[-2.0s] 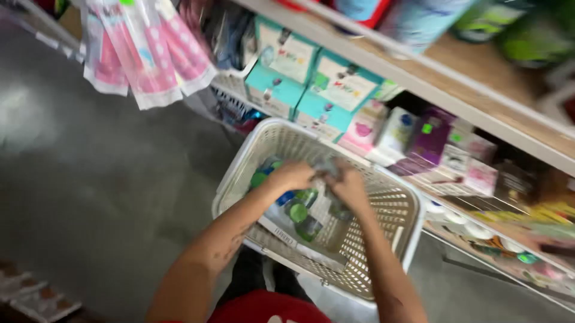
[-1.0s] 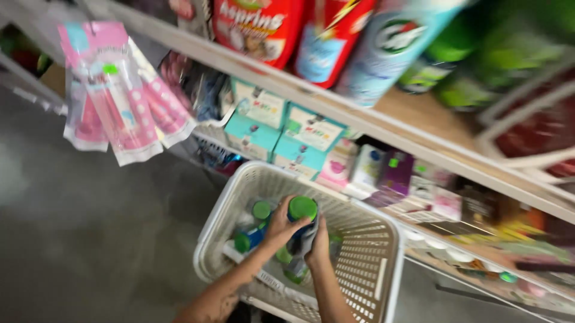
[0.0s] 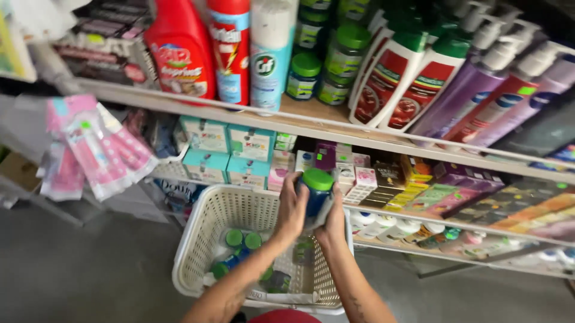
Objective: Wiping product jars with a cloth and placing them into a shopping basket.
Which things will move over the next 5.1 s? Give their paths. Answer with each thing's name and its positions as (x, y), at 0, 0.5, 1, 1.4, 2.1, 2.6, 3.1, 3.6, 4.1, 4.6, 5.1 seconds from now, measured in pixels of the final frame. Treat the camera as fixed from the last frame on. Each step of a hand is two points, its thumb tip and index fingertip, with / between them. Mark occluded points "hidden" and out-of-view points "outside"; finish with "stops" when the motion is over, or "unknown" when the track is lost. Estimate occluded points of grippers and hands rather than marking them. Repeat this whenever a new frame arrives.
grey cloth: (323, 214) (325, 215) (327, 192) (313, 194) (315, 196) (318, 217) (315, 204) (316, 217) (322, 223) (329, 137) (317, 90)
blue jar with green lid: (315, 191) (315, 199) (312, 200) (306, 206) (304, 200) (306, 205) (302, 207) (303, 201) (301, 188) (333, 76) (314, 37)
left hand: (304, 183)/(303, 172) (305, 174)/(309, 172) (313, 172)/(313, 173) (298, 178)/(300, 174) (291, 165)/(303, 179) (296, 167)/(299, 179) (292, 175)/(299, 191) (283, 172)/(300, 173) (293, 172)/(307, 163) (324, 105)/(307, 71) (329, 77)/(291, 46)
right hand: (341, 182)/(323, 182) (340, 190)/(324, 188) (339, 175)/(328, 168) (303, 204)/(305, 190) (320, 178)/(321, 166) (330, 181)/(319, 188) (326, 182)/(324, 175) (329, 193)/(314, 191) (316, 207)/(323, 180) (322, 102)/(353, 80) (309, 66)/(339, 51)

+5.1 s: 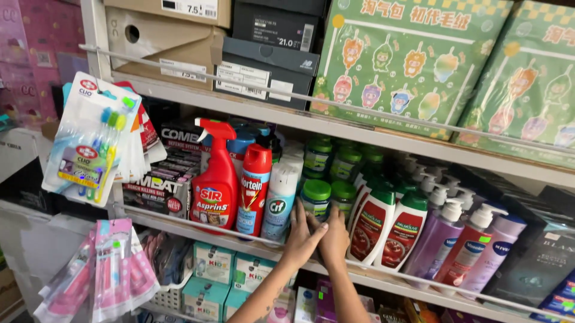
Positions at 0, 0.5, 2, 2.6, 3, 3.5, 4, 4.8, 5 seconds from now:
grey cloth: (316, 235) hidden outside outside outside outside outside outside outside
blue jar with green lid: (314, 199) (314, 194) hidden hidden (327, 193) stops
left hand: (326, 226)/(297, 201) (323, 219)/(302, 202) outside outside outside outside/(299, 320) outside (304, 319)/outside (285, 303)/(314, 314)
right hand: (311, 216)/(333, 208) (313, 215)/(325, 213) outside outside outside outside outside/(334, 319) outside/(326, 298) outside/(314, 322)

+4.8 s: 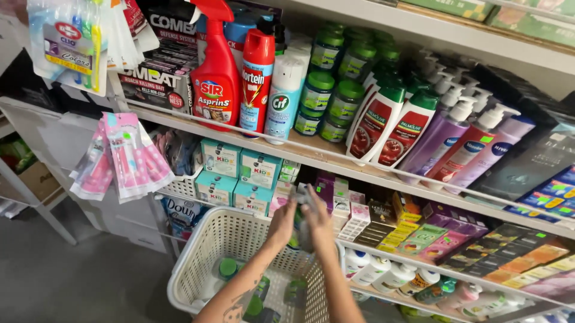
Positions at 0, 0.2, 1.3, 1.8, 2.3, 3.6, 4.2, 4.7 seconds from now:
grey cloth: (305, 215) (300, 205) (301, 227) (321, 212) (320, 230) (308, 206) (316, 215) (319, 196)
blue jar with green lid: (297, 224) (294, 223) (297, 202) (305, 218) (307, 211) (297, 208) (295, 188) (330, 155)
left hand: (293, 201)/(300, 214) (277, 189)/(302, 198) (273, 176)/(293, 181) (301, 187)/(311, 191) (295, 185)/(305, 199) (302, 232)/(301, 193) (301, 185)/(295, 173) (333, 170)/(318, 130)
right hand: (304, 205)/(312, 186) (308, 211)/(299, 202) (310, 211)/(323, 207) (322, 202)/(318, 195) (328, 204)/(315, 200) (310, 188)/(316, 186) (322, 214)/(322, 193) (320, 172)/(350, 147)

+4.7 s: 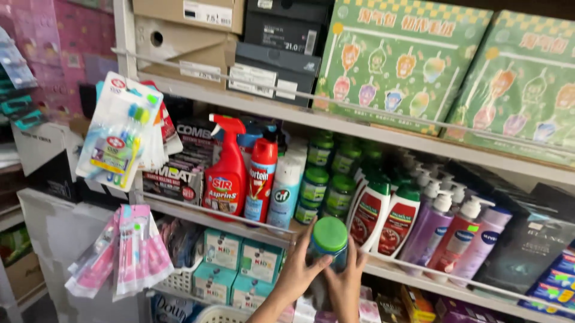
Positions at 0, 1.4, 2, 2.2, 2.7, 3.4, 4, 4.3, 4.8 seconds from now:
grey cloth: (320, 289) hidden hidden hidden hidden outside outside outside outside
blue jar with green lid: (328, 243) (323, 160) (323, 159) (322, 159) (330, 174) stops
left hand: (332, 258)/(316, 220) (320, 186)/(314, 174) (321, 187)/(314, 174) (322, 189)/(314, 174) (332, 234)/(334, 212) outside outside outside (289, 310)/(289, 317)
right hand: (320, 262)/(348, 236) (322, 192)/(334, 174) (317, 191)/(333, 174) (319, 195)/(331, 174) (325, 235)/(325, 221) outside outside outside outside/(305, 321)

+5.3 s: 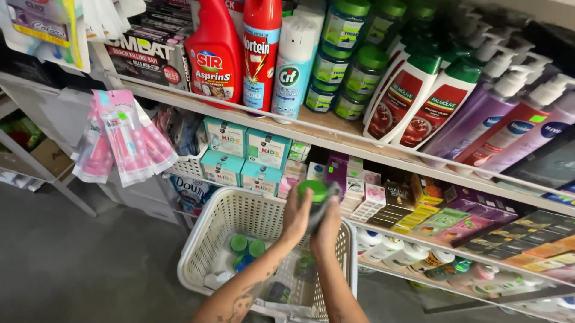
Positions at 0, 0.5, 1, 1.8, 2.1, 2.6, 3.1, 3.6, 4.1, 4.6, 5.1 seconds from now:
grey cloth: (323, 206) (319, 193) (330, 202) (328, 215) (321, 195) (324, 190) (326, 225) (336, 194) (331, 191) (322, 213) (339, 196)
grey jar with green lid: (312, 199) (315, 198) (318, 197) (321, 198) (308, 214) (310, 203) (317, 204) (316, 210) (314, 208) (315, 198) (315, 209)
left hand: (313, 188)/(308, 181) (307, 182)/(307, 189) (317, 182)/(318, 178) (301, 164)/(311, 172) (312, 183)/(315, 183) (306, 154)/(306, 170) (302, 163)/(308, 169) (318, 181)/(323, 195) (322, 183)/(320, 183) (311, 167)/(305, 172) (317, 182)/(319, 182)
right hand: (337, 191)/(326, 190) (297, 199)/(301, 183) (329, 198)/(335, 186) (350, 189)/(328, 185) (309, 200)/(308, 186) (330, 185)/(327, 171) (350, 182)/(329, 176) (319, 201)/(318, 192) (310, 197)/(312, 184) (329, 200)/(334, 181) (316, 201)/(318, 183)

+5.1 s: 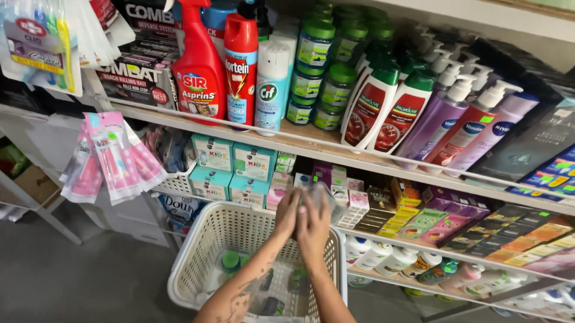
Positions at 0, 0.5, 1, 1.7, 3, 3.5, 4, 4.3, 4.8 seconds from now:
grey cloth: (322, 201) (311, 203) (324, 196) (311, 198) (323, 197) (335, 114) (346, 90) (340, 95) hidden
grey jar with green lid: (301, 215) (302, 205) (305, 202) (301, 215) (330, 161) (348, 71) (348, 61) (349, 53) (351, 55)
left hand: (301, 190)/(304, 191) (301, 182)/(306, 186) (313, 192)/(308, 183) (298, 186)/(300, 178) (318, 138)/(322, 120) (338, 89)/(326, 68) (335, 78)/(328, 66) (332, 86)/(333, 67) (337, 93)/(338, 61)
right hand: (300, 207)/(301, 191) (311, 203)/(317, 188) (314, 203)/(321, 184) (308, 201)/(308, 184) (316, 183)/(348, 158) (335, 90)/(372, 69) (331, 85)/(364, 66) (335, 91)/(360, 68) (334, 95)/(361, 73)

